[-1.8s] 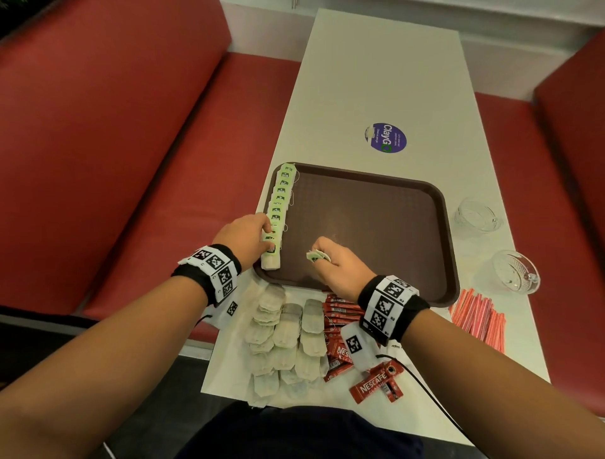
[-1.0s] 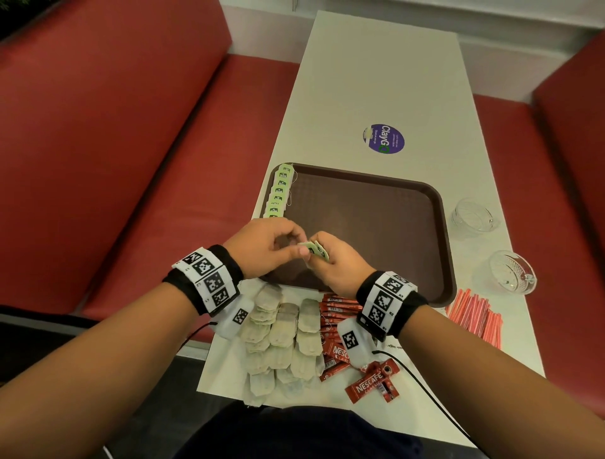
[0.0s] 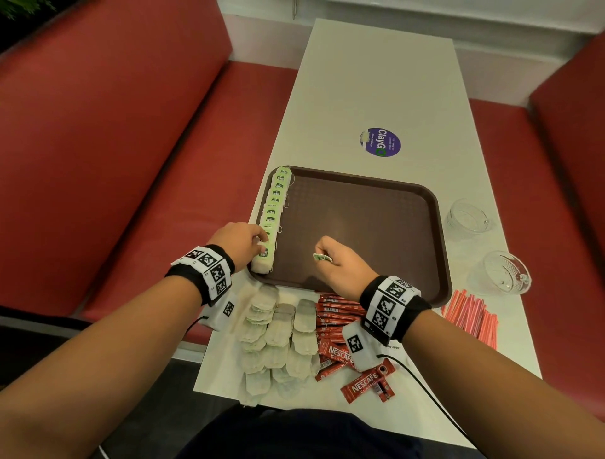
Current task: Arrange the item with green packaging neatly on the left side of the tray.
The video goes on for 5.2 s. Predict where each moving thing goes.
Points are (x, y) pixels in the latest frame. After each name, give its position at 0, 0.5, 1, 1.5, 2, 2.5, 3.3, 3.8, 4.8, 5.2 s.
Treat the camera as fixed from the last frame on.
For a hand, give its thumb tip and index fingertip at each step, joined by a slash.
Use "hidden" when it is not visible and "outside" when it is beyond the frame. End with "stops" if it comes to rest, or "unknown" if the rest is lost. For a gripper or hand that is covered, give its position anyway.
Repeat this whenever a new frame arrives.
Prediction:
green-tagged tea bag: (322, 257) (320, 255) (325, 228) (296, 177) (300, 188) (295, 184) (295, 184) (295, 184) hidden hidden
green-tagged tea bag: hidden hidden hidden hidden hidden hidden (281, 324) (294, 275) (295, 183) (295, 185)
green-tagged tea bag: (305, 316) (305, 316) (305, 316) (305, 316) (305, 316) (305, 316) (304, 315) (315, 272) (333, 237) (331, 240)
left hand: (264, 247)/(265, 241) (279, 259)/(264, 253) (319, 240)/(318, 235) (292, 180)/(287, 176) (299, 195)/(299, 192) (312, 219)/(311, 216) (286, 333)/(284, 326) (297, 265)/(299, 267) (294, 184)/(284, 174) (292, 188)/(285, 180)
right hand: (318, 261)/(322, 263) (313, 258)/(315, 257) (316, 230)/(319, 226) (336, 291)/(335, 287) (335, 296)/(336, 294) (311, 307)/(310, 296) (305, 299)/(305, 306) (299, 283)/(300, 271) (327, 239)/(326, 243) (327, 241)/(330, 243)

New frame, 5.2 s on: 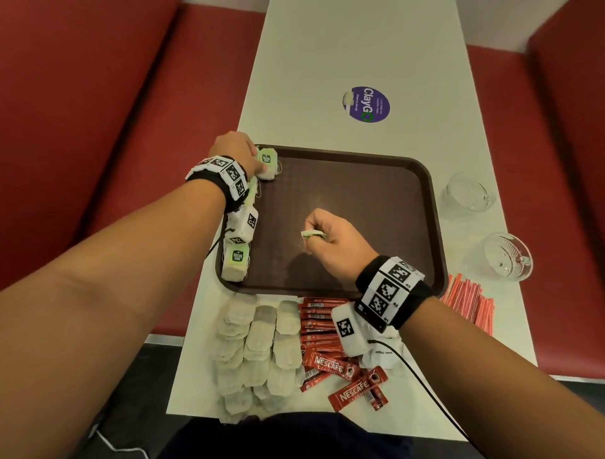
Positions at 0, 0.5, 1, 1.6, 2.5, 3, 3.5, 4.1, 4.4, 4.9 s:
green-tagged tea bag: (312, 235) (312, 229) (306, 218) (276, 187) (271, 172) (268, 176) (265, 182) (265, 182) (265, 182) hidden
green-tagged tea bag: hidden hidden hidden hidden hidden hidden hidden (263, 299) (273, 258) (265, 183)
green-tagged tea bag: (288, 317) (288, 317) (288, 317) (288, 317) (287, 316) (294, 299) (297, 285) (289, 284) (304, 263) (309, 249)
left hand: (265, 168)/(255, 160) (280, 169)/(266, 165) (315, 196)/(303, 198) (275, 181)/(273, 178) (281, 168)/(262, 169) (288, 171)/(276, 176) (258, 324)/(257, 305) (269, 286)/(271, 288) (273, 275)/(269, 263) (261, 190)/(252, 176)
right hand: (307, 237)/(310, 239) (308, 233)/(307, 233) (303, 210)/(304, 211) (291, 250)/(302, 227) (295, 328)/(293, 325) (292, 292)/(305, 297) (295, 289)/(309, 293) (270, 296)/(271, 289) (274, 269)/(278, 273) (304, 252)/(310, 251)

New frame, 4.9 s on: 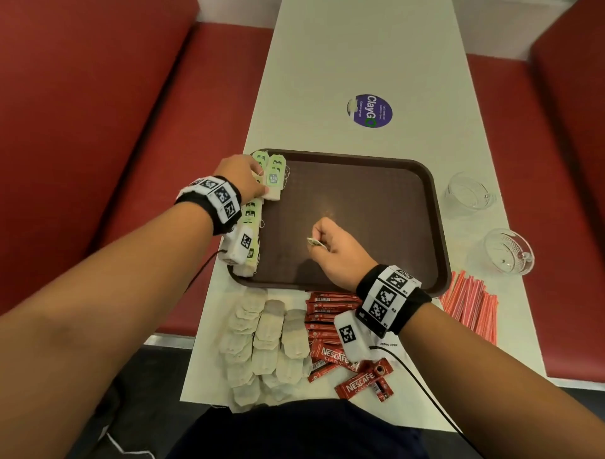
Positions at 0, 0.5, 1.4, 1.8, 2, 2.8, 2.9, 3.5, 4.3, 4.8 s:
green-tagged tea bag: (316, 243) (317, 239) (311, 227) (300, 224) (273, 188) (272, 192) stops
green-tagged tea bag: hidden hidden hidden hidden hidden hidden hidden hidden (276, 312) (277, 263)
green-tagged tea bag: hidden hidden hidden hidden hidden (295, 337) (295, 337) (295, 337) (296, 300) (316, 258)
left hand: (270, 191)/(262, 177) (272, 187)/(255, 173) (315, 214)/(305, 215) (295, 218)/(295, 217) (270, 180)/(269, 176) (290, 184)/(271, 180) (285, 184)/(269, 181) (289, 276)/(288, 275) (275, 306)/(276, 304) (277, 252)/(280, 254)
right hand: (310, 247)/(316, 245) (310, 242)/(313, 243) (301, 224)/(310, 231) (290, 238)/(300, 235) (299, 279)/(301, 259) (313, 290)/(309, 285) (313, 289)/(310, 285) (296, 357)/(297, 331) (301, 298)/(309, 303) (307, 261)/(316, 260)

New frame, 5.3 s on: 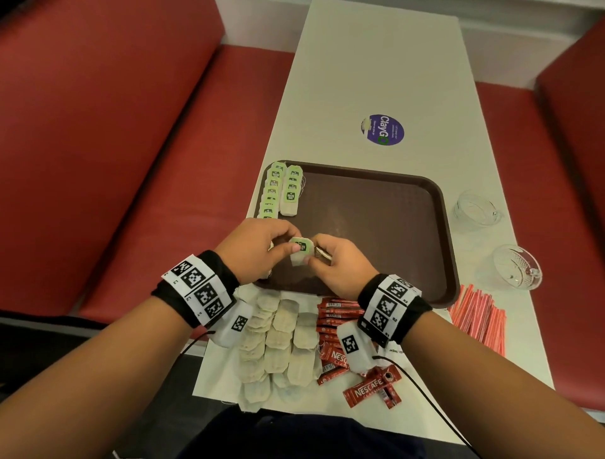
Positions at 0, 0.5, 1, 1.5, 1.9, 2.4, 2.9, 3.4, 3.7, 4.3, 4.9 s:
green-tagged tea bag: (302, 250) (289, 210) (292, 214) (291, 205) (290, 196) hidden hidden hidden hidden hidden hidden
green-tagged tea bag: (323, 254) (328, 250) (329, 254) (332, 244) (318, 237) (283, 219) stops
green-tagged tea bag: hidden hidden hidden hidden hidden hidden hidden hidden hidden (287, 313) (303, 266)
green-tagged tea bag: hidden (306, 331) (306, 331) (306, 331) (306, 331) (306, 331) (306, 331) (303, 334) (305, 328) (318, 296) (323, 272)
left hand: (298, 246)/(299, 244) (289, 199)/(288, 195) (301, 201)/(286, 188) (333, 226)/(324, 226) (316, 228)/(315, 228) (279, 208)/(282, 206) (291, 201)/(283, 191) (309, 210)/(294, 206) (294, 294)/(291, 291) (292, 315)/(296, 309) (305, 261)/(308, 260)
right hand: (305, 256)/(303, 255) (321, 253)/(326, 251) (320, 256)/(323, 255) (320, 244)/(328, 243) (309, 249)/(324, 229) (311, 283)/(313, 267) (306, 342)/(305, 313) (307, 346)/(301, 330) (306, 329)/(301, 324) (318, 299)/(328, 305) (306, 273)/(313, 276)

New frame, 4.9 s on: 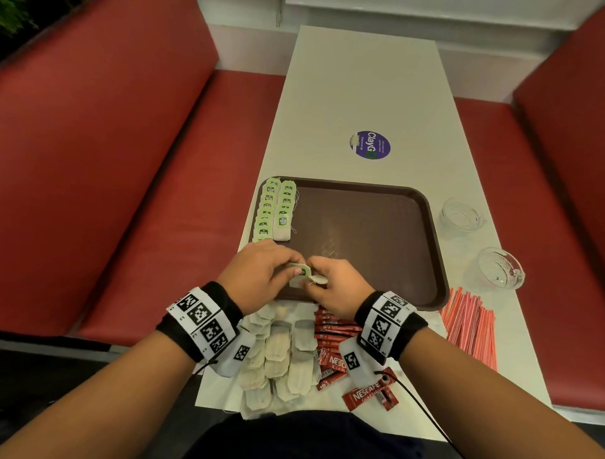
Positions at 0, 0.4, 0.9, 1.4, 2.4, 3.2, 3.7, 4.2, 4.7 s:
green-tagged tea bag: (299, 274) (283, 241) (282, 236) (285, 241) hidden hidden hidden hidden hidden
green-tagged tea bag: (318, 279) (320, 268) (327, 270) (322, 272) (286, 237) (282, 247) stops
green-tagged tea bag: hidden (305, 334) (305, 334) (305, 334) (305, 334) (306, 333) (306, 324) (303, 307) (305, 286)
left hand: (300, 269)/(303, 268) (278, 239)/(277, 237) (277, 233)/(270, 223) (294, 232)/(277, 230) (282, 227)/(282, 230) (291, 227)/(277, 226) (284, 230)/(268, 231) (274, 263)/(257, 258) (303, 283)/(298, 282)
right hand: (302, 281)/(308, 283) (307, 268)/(310, 258) (320, 272)/(329, 274) (313, 269)/(320, 275) (300, 319)/(305, 302) (307, 339)/(305, 333) (309, 316)/(308, 317) (306, 302)/(309, 299) (303, 291)/(308, 278)

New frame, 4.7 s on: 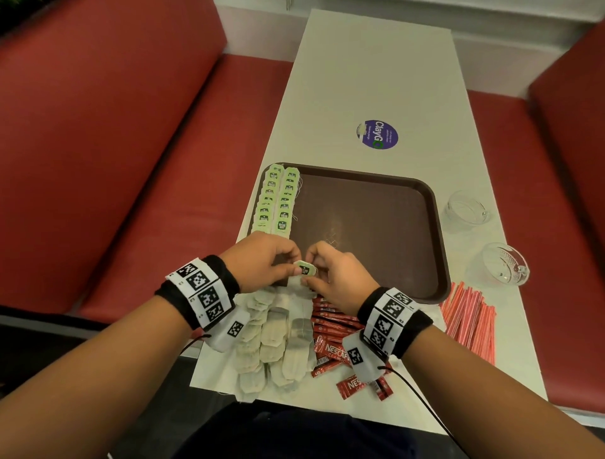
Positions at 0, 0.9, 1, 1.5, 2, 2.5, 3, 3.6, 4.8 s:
green-tagged tea bag: (303, 272) (282, 237) (283, 239) (281, 240) (281, 240) (281, 240) (281, 240) hidden hidden
green-tagged tea bag: hidden hidden hidden hidden hidden (287, 302) (290, 271) (277, 253) hidden
green-tagged tea bag: hidden hidden hidden (310, 305) (314, 302) (319, 290) (312, 272) (310, 266) (297, 256)
left hand: (301, 269)/(297, 269) (284, 226)/(274, 217) (292, 227)/(277, 220) (296, 235)/(288, 235) (278, 359)/(283, 328) (291, 301)/(294, 301) (298, 263)/(303, 261) (274, 243)/(274, 239) (301, 249)/(300, 246)
right hand: (301, 278)/(307, 265) (297, 336)/(299, 330) (298, 334)/(298, 331) (303, 313)/(298, 303) (318, 306)/(319, 302) (315, 298)/(313, 289) (293, 276)/(301, 274) (310, 261)/(316, 269) (297, 259)/(307, 245)

